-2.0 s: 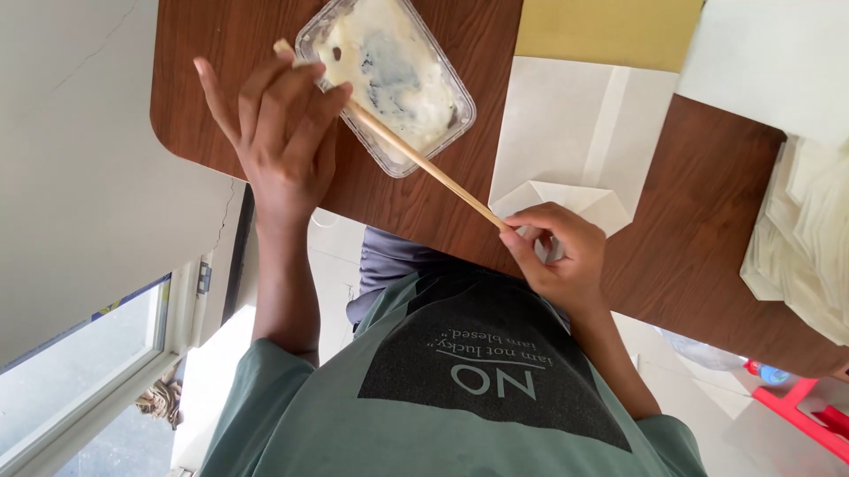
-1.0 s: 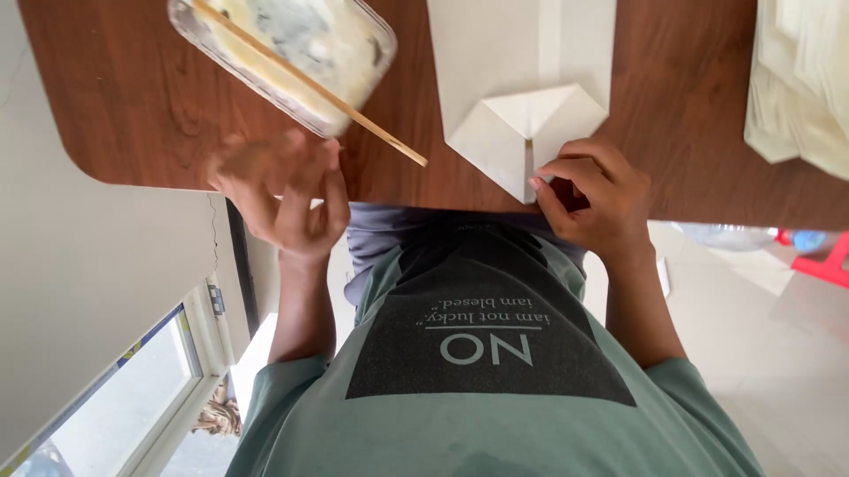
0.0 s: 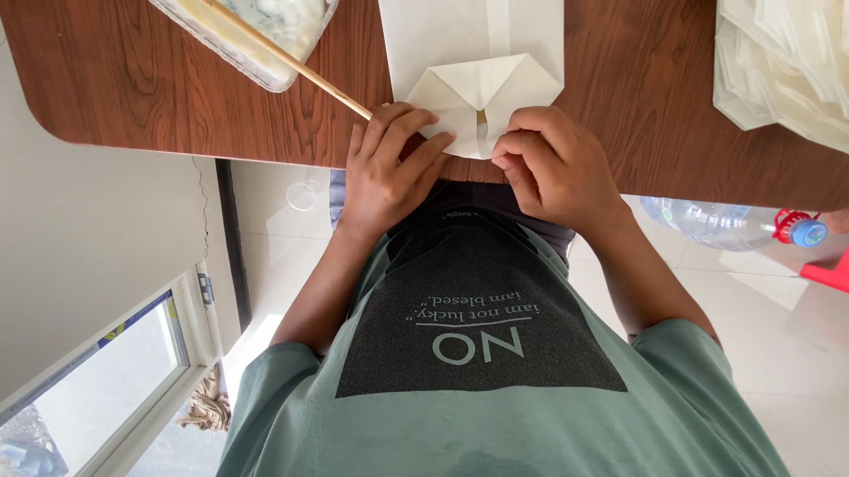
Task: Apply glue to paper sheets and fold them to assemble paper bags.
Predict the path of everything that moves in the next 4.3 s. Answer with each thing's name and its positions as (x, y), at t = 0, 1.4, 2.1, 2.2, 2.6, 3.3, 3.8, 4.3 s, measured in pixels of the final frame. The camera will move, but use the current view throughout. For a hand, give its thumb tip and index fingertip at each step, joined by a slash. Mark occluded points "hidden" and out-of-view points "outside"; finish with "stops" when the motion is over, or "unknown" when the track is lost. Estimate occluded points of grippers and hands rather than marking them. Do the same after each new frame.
white paper bag with folded bottom: (474, 66) (467, 47) (466, 50) (468, 49) (468, 52) (469, 64) (500, 74) (481, 81)
left hand: (444, 141)/(446, 139) (446, 134)/(450, 129) (437, 141)/(465, 103) (437, 141)/(464, 102) (441, 140)/(460, 114) (452, 173)/(458, 166) (468, 206)/(483, 193) (360, 230)/(290, 121)
right hand: (504, 149)/(504, 150) (496, 108)/(500, 104) (488, 130)/(507, 100) (479, 109)/(504, 75) (473, 98)/(501, 76) (516, 186)/(525, 198) (517, 168)/(506, 194) (534, 215)/(532, 229)

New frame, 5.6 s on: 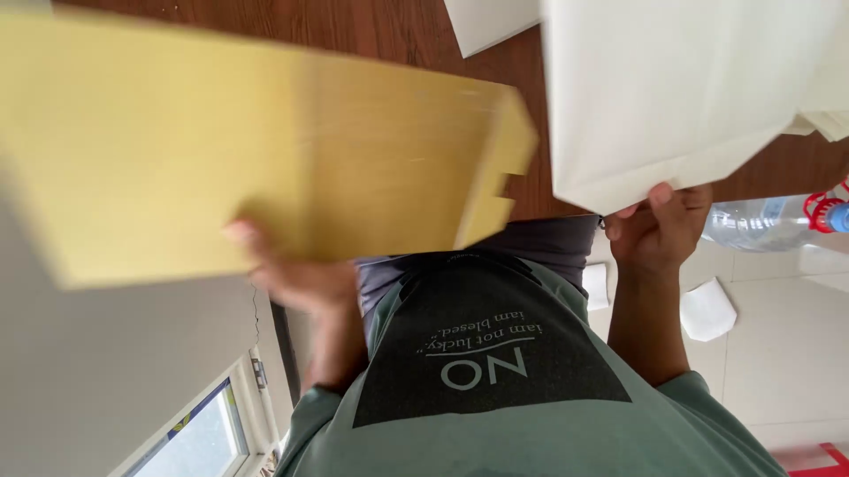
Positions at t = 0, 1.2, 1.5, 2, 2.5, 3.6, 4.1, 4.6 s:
white paper bag with folded bottom: (677, 86) (675, 74) outside outside outside hidden hidden hidden
yellow cardboard template: (285, 152) (463, 87) (463, 87) (477, 81) (455, 89) (542, 73) (490, 98) (447, 100)
white folded paper piece: (491, 21) (491, 21) (491, 21) (491, 21) outside outside outside outside
left hand: (241, 231)/(255, 206) (541, 179)/(543, 197) (635, 92)/(638, 116) (532, 121)/(527, 114) (512, 144)/(508, 130) (614, 111)/(622, 96) (511, 161)/(506, 151) (476, 206)/(479, 192)
right hand: (654, 186)/(651, 154) (626, 208)/(595, 193) (736, 142)/(686, 170) (597, 118)/(596, 99) (559, 2)/outside (794, 190)/(846, 89) (718, 183)/(801, 140) (518, 189)/(523, 155)

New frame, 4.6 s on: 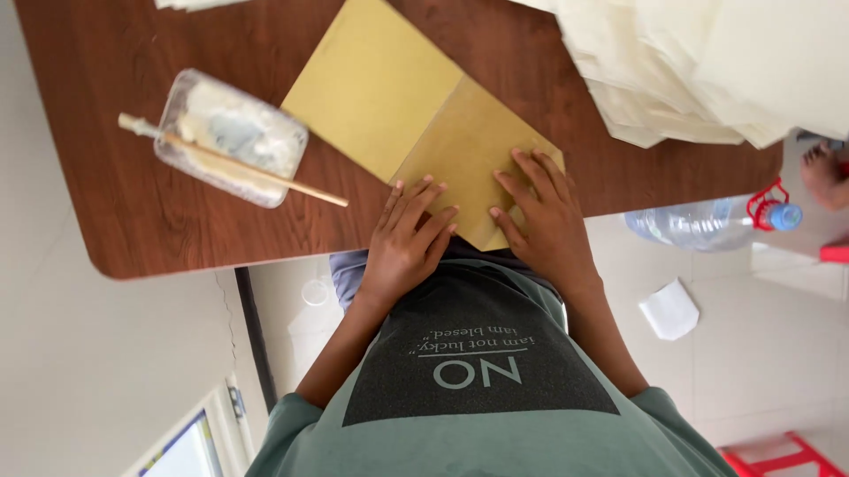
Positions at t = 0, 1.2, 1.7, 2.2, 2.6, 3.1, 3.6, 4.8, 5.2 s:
yellow cardboard template: (424, 126) (396, 111) stops
left hand: (456, 222)/(458, 209) (171, 225)/(155, 188) (217, 17)/outside outside outside outside outside outside outside
right hand: (493, 205)/(496, 173) (472, 128)/(463, 99) outside outside outside outside outside outside outside

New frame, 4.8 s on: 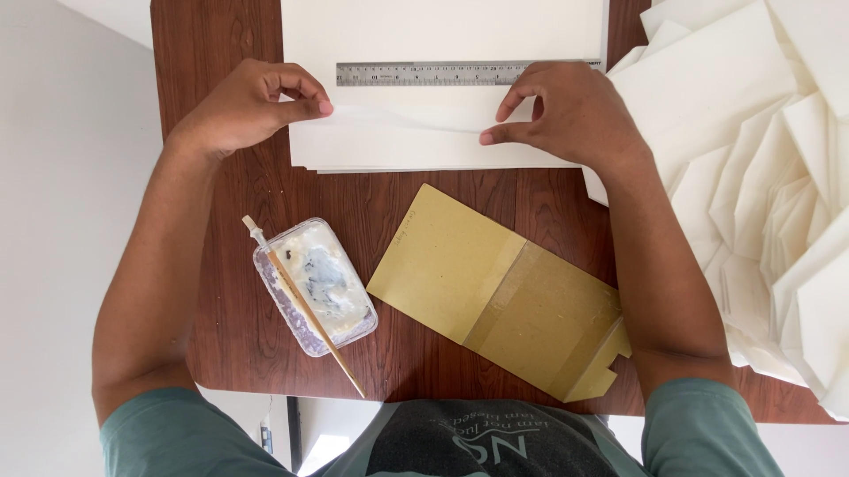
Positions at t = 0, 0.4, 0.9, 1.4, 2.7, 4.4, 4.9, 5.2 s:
yellow cardboard template: (495, 291) (495, 291) (495, 291) (495, 291) (495, 291) hidden (317, 298) (431, 414)
white paper sheet: (444, 60) (446, 54) (448, 60) (444, 60) (501, 469) (562, 388) (377, 452) (377, 452)
left hand: (329, 111)/(328, 112) (326, 102)/(322, 101) (340, 79)/(329, 84) (380, 132)/(407, 111) (420, 172)/(417, 128) unknown
right hand: (479, 141)/(507, 127) (446, 135)/(457, 115) (423, 145)/(440, 127) (442, 129)/(448, 139) outside (582, 406)/(626, 374) (600, 457)/(572, 373) (603, 398)/(596, 371)

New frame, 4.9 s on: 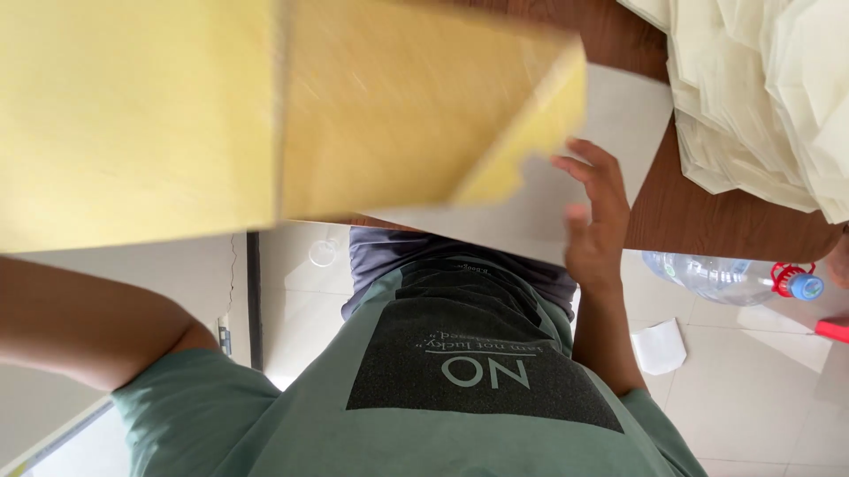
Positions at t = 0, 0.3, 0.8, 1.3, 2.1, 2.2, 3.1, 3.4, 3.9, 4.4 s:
wooden glue brush: outside outside (256, 88) (216, 102) (156, 124) stops
clear plastic glue tub: (284, 77) (284, 77) (281, 77) (219, 85) (173, 91) stops
yellow cardboard template: (281, 113) (403, 185) (553, 36) (456, 63) (485, 77) (453, 71) (467, 81) (474, 95) stops
white paper sheet: (604, 146) (604, 146) (604, 146) (604, 146) (405, 139) (434, 132) stops
left hand: (60, 142)/(17, 128) (184, 134)/(169, 133) (345, 81)/(205, 56) (269, 96)/(142, 57) (377, 163)/(359, 114) (375, 163)/(358, 113) (380, 156)/(360, 104) stops
right hand: (578, 212)/(554, 161) (581, 195)/(575, 181) (558, 192)/(588, 142) (516, 169)/(536, 121) (510, 165)/(548, 111) (476, 180)/(520, 116) (494, 179)/(481, 151) stops

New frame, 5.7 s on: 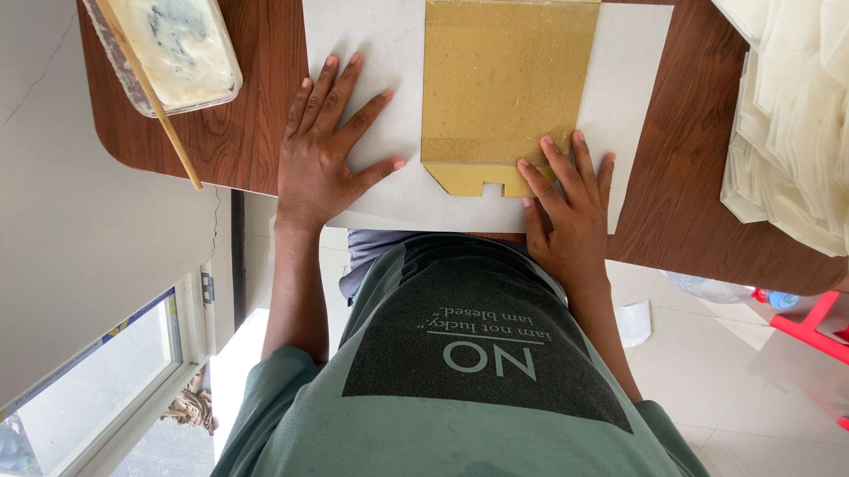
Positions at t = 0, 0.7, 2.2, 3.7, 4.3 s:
white paper sheet: (464, 119) (464, 119) (507, 126) (503, 130) (501, 134)
left hand: (408, 155)/(389, 93) (408, 155)/(389, 94) (496, 240)/(486, 242) (489, 121)/(508, 81) (482, 110)/(495, 80)
right hand: (530, 191)/(522, 163) (529, 195)/(521, 164) (521, 200)/(518, 168) (535, 204)/(535, 170) (419, 253)/(406, 199)

